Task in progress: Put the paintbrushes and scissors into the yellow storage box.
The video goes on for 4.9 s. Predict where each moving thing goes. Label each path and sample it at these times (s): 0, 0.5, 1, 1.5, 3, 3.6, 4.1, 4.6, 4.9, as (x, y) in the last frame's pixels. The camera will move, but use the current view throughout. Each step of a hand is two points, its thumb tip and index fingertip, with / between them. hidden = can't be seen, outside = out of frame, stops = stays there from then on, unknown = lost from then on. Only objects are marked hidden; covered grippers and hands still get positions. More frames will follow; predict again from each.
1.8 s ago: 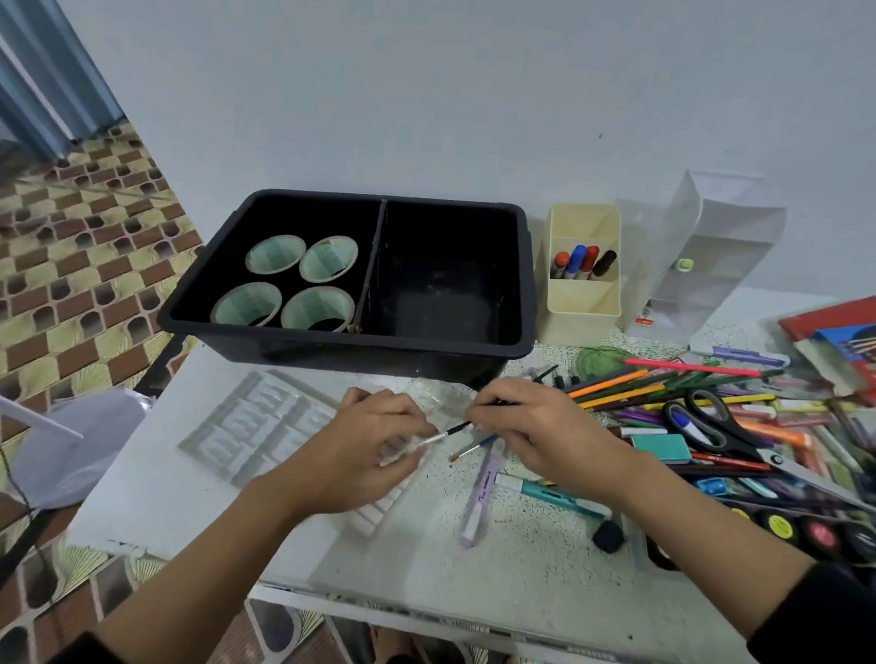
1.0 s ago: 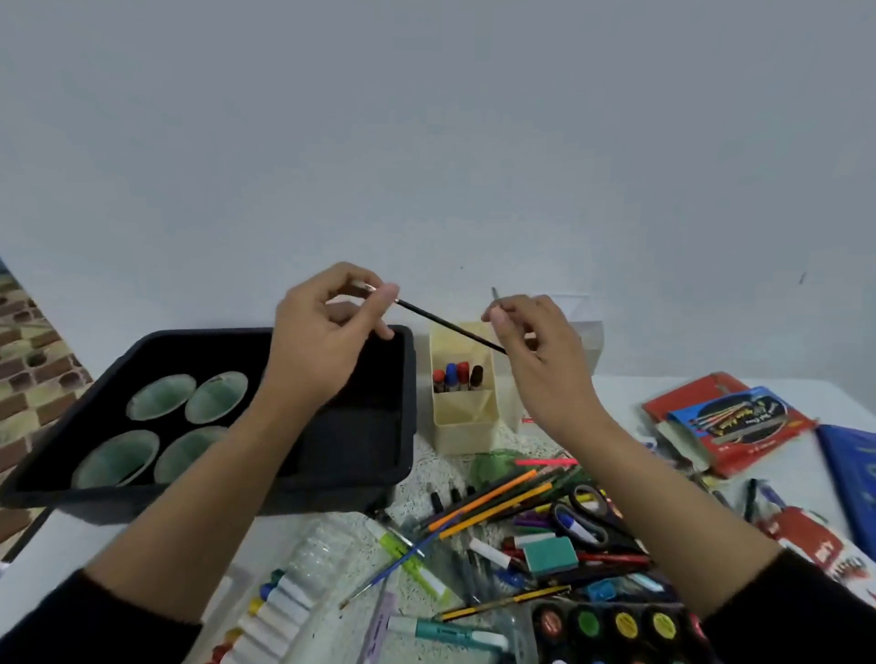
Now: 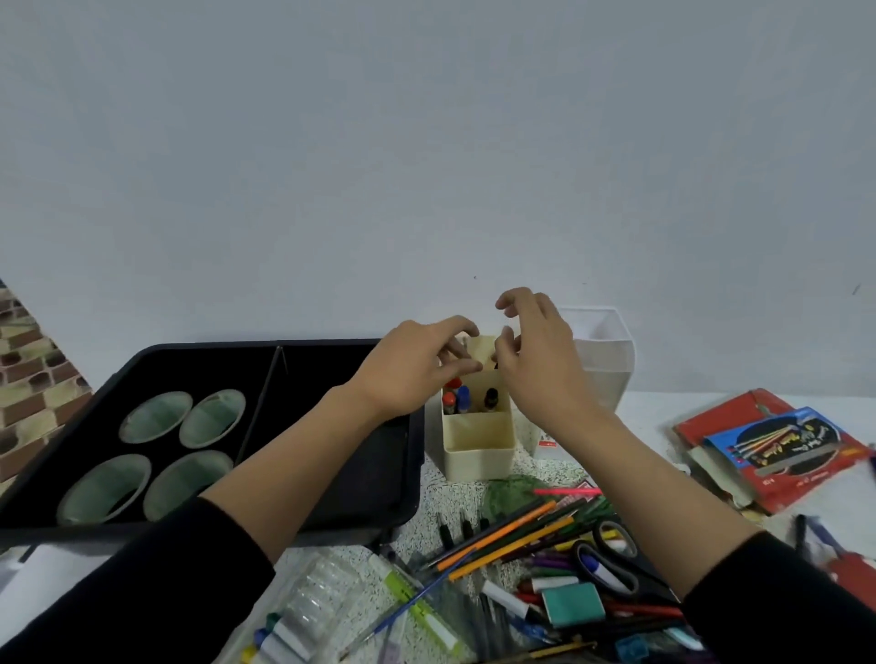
black paintbrush with silver ferrule: (435, 328) (463, 367) (463, 367) (463, 367) (463, 367) (463, 367) (463, 367) (463, 367) hidden
blue paintbrush: (400, 609) (400, 609) (417, 588) (506, 335) (442, 353) stops
small black scissors: (387, 553) (387, 553) (387, 553) (387, 553) (377, 531) (369, 555) (469, 467) (481, 267) (480, 331)
left hand: (477, 362)/(477, 338) (400, 523)/(400, 526) (375, 519)/(382, 501) (422, 512)/(431, 481) (367, 498)/(372, 486) (378, 509)/(382, 497) (395, 432)/(395, 439) (457, 353)/(458, 360) (467, 369)/(469, 371)
right hand: (510, 329)/(498, 308) (462, 538)/(456, 541) (441, 584)/(422, 585) (497, 335)/(491, 337) (393, 556)/(382, 559) (412, 559)/(391, 550) (472, 480)/(467, 470) (477, 281)/(475, 270) (483, 321)/(478, 309)

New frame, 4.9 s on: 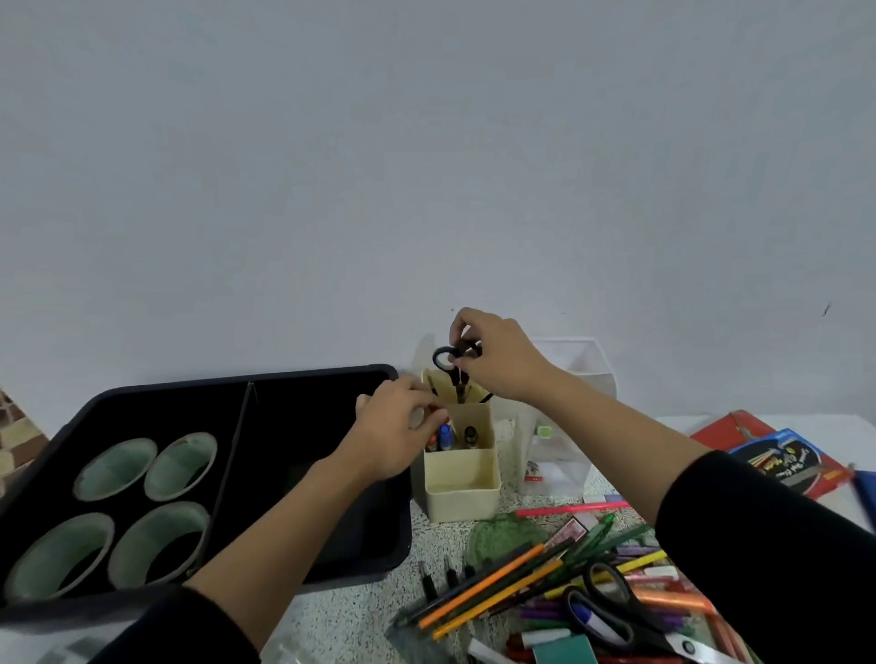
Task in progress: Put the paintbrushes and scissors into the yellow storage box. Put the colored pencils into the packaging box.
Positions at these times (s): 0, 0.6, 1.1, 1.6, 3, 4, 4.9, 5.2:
small black scissors: (458, 367) (469, 394) stops
green translucent protractor: (505, 539) (505, 539) (505, 539) (505, 539) (522, 528) outside outside outside
blue mesh pencil pouch: (868, 496) (868, 496) (868, 496) (868, 496) (868, 496) (868, 496) outside outside
left hand: (446, 407)/(449, 408) (458, 447)/(465, 422) (467, 442)/(473, 430) (492, 519)/(491, 508) (475, 550)/(483, 533) outside outside (836, 514)/(849, 516)
right hand: (461, 357)/(455, 345) (471, 472)/(463, 427) (488, 438)/(484, 428) (523, 506)/(528, 504) (532, 534)/(548, 529) outside outside outside

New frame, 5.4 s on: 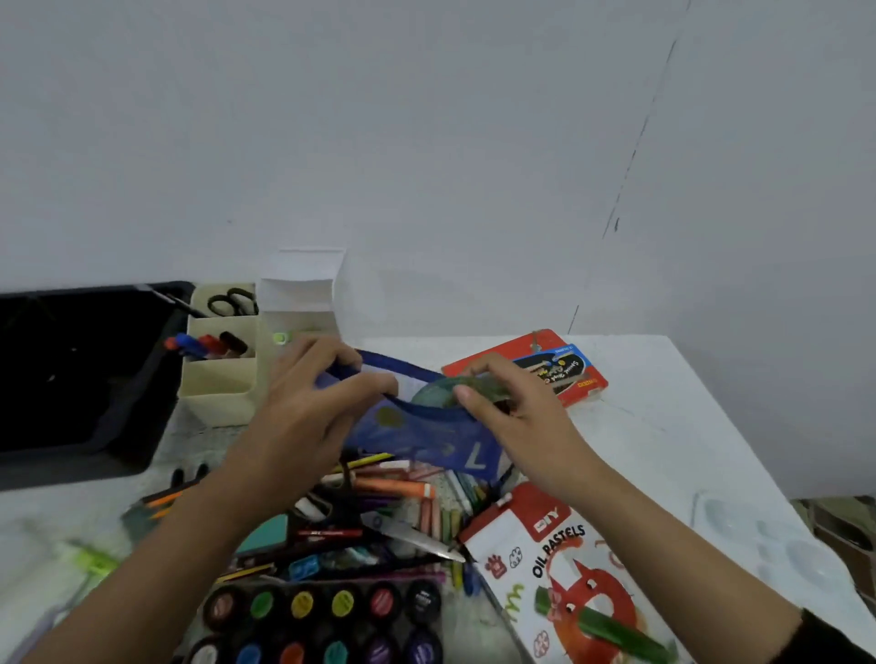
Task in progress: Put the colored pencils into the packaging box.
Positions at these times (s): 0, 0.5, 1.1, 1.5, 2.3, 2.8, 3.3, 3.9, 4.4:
green translucent protractor: (449, 394) (280, 436) hidden hidden (461, 309) hidden hidden hidden hidden
blue mesh pencil pouch: (418, 422) (285, 414) (301, 425) (414, 376) (453, 309) (466, 347) (459, 361) stops
blue and red colored pencil box: (558, 372) (558, 372) (558, 372) (558, 372) (539, 394) (601, 432) (615, 451) (612, 406) (649, 413)
flat red pencil tin: (513, 350) (513, 350) (513, 350) (513, 350) (538, 351) (564, 387) (575, 391) (560, 420) (588, 411)
left hand: (368, 390)/(382, 384) (234, 418)/(242, 412) (236, 414)/(242, 418) (345, 379)/(359, 356) (404, 312)/(406, 284) (406, 381)/(438, 368) (396, 399)/(427, 399) (475, 406)/(491, 394) (515, 415)/(516, 404)
right hand: (458, 386)/(460, 391) (296, 446)/(318, 422) (348, 420)/(355, 412) (476, 369)/(475, 359) (476, 371)/(476, 357) (546, 399)/(558, 400) (554, 473)/(555, 404) (553, 424)/(549, 362) (551, 435)/(557, 371)

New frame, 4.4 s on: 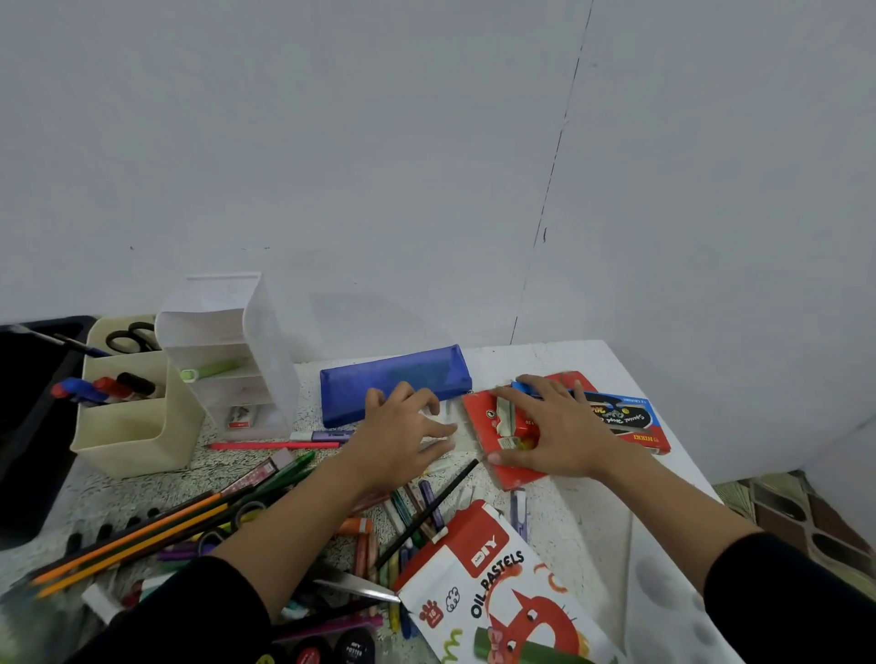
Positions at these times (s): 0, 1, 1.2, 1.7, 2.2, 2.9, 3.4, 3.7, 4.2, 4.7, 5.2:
blue and red colored pencil box: (589, 419) (594, 448) (597, 449) (600, 457) stops
flat red pencil tin: (527, 424) (542, 406) (536, 404) (550, 412) (547, 410) (529, 413) stops
clear plastic paint set lid: hidden (435, 437) (435, 437) (454, 437) (412, 424) (224, 540) outside outside outside outside outside
left hand: (454, 435)/(457, 422) (426, 453)/(431, 427) (419, 452)/(426, 422) (454, 464)/(441, 426) (387, 447)/(385, 382) outside/(96, 528) outside outside outside outside outside
right hand: (491, 452)/(496, 385) (476, 449)/(486, 402) (455, 446)/(459, 394) (478, 440)/(486, 401) (484, 413)/(485, 401) (318, 474)/(319, 462) (298, 609)/(315, 604) (317, 636)/(330, 625) (301, 639)/(304, 618) (275, 654)/(285, 616) outside/(266, 610)

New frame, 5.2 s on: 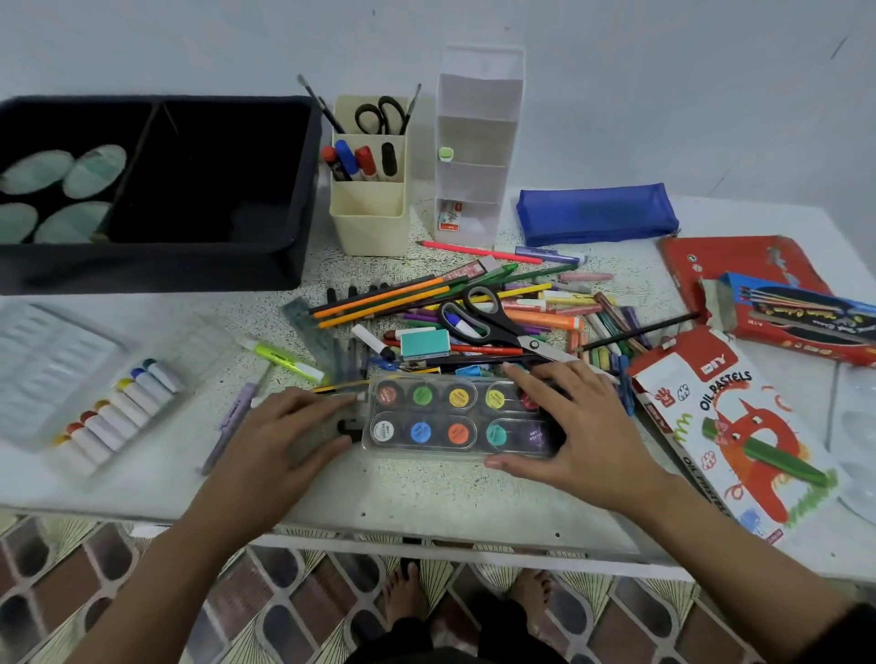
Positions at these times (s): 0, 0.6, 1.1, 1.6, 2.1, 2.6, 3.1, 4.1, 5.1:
clear plastic paint set lid: (463, 415) (459, 418) (446, 414) (461, 414) (460, 414) (459, 415) (460, 414) (459, 411) (336, 247)
tray of paint pots: (468, 419) (468, 419) (454, 419) (465, 418) (463, 418) (461, 419) (461, 417) (461, 414) (342, 258)
small black eraser: (349, 430) (351, 416) (312, 413) hidden hidden hidden hidden hidden (312, 410)
left hand: (346, 437)/(354, 398) (358, 441)/(348, 408) (328, 441)/(348, 376) (391, 463)/(401, 363) (386, 464)/(398, 362) (380, 463)/(386, 370) (361, 410)/(324, 433) (386, 461)/(392, 368) (254, 309)/(252, 206)
right hand: (494, 455)/(508, 367) (488, 467)/(502, 375) (472, 466)/(488, 372) (523, 475)/(517, 375) (526, 473)/(522, 375) (533, 438)/(529, 372) (540, 418)/(562, 384) (512, 468)/(522, 364) (410, 297)/(410, 194)

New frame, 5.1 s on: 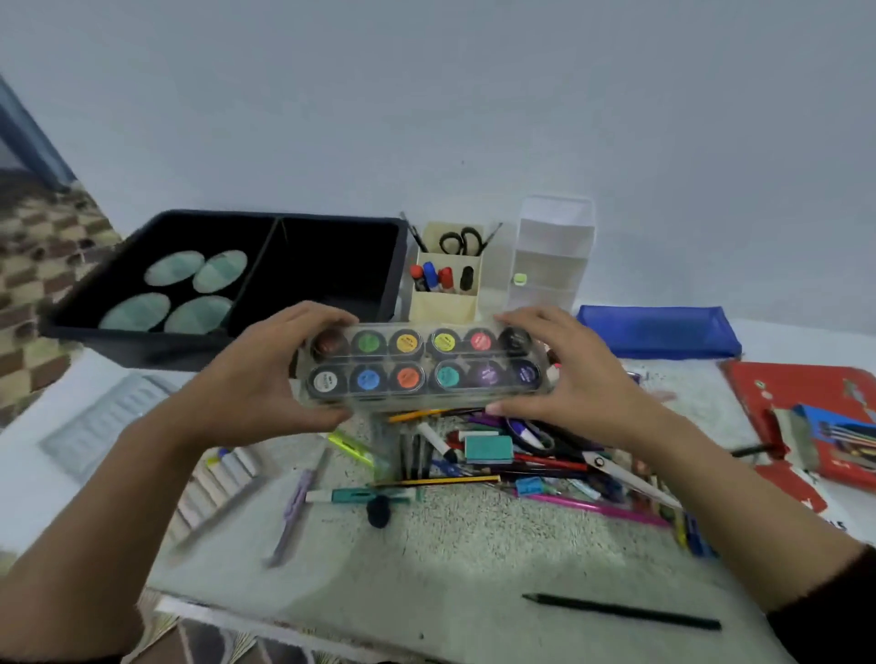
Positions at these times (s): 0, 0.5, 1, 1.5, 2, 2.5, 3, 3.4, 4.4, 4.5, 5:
blue and red colored pencil box: (835, 445) (835, 445) (835, 445) (835, 445) (835, 445) (835, 445) (835, 445) (835, 445) outside outside outside
clear plastic paint set lid: (424, 361) (362, 326) (309, 279) (326, 293) (355, 303) (359, 297) (359, 297) (359, 297) hidden hidden hidden
tray of paint pots: (424, 367) (362, 330) (312, 286) (328, 298) (355, 306) (358, 301) (358, 301) (358, 301) hidden hidden hidden
black pencil: (623, 611) (623, 611) (623, 611) (623, 611) (623, 611) (623, 611) (623, 611) outside outside outside outside
left hand: (352, 415)/(362, 325) (304, 378)/(298, 295) (292, 325)/(265, 272) (341, 309)/(293, 293) (350, 335)/(332, 326) (386, 329)/(386, 320) (512, 474)/(513, 469) (534, 512)/(538, 503) (712, 414)/(716, 398) (749, 403)/(739, 377) (795, 402)/(779, 352)
right hand: (489, 414)/(493, 319) (426, 362)/(424, 276) (376, 280)/(349, 246) (361, 276)/(346, 275) (357, 264)/(368, 272) (460, 339)/(451, 334) (615, 597)/(623, 584) outside/(610, 648) (853, 414)/(866, 437) outside (864, 496)/outside

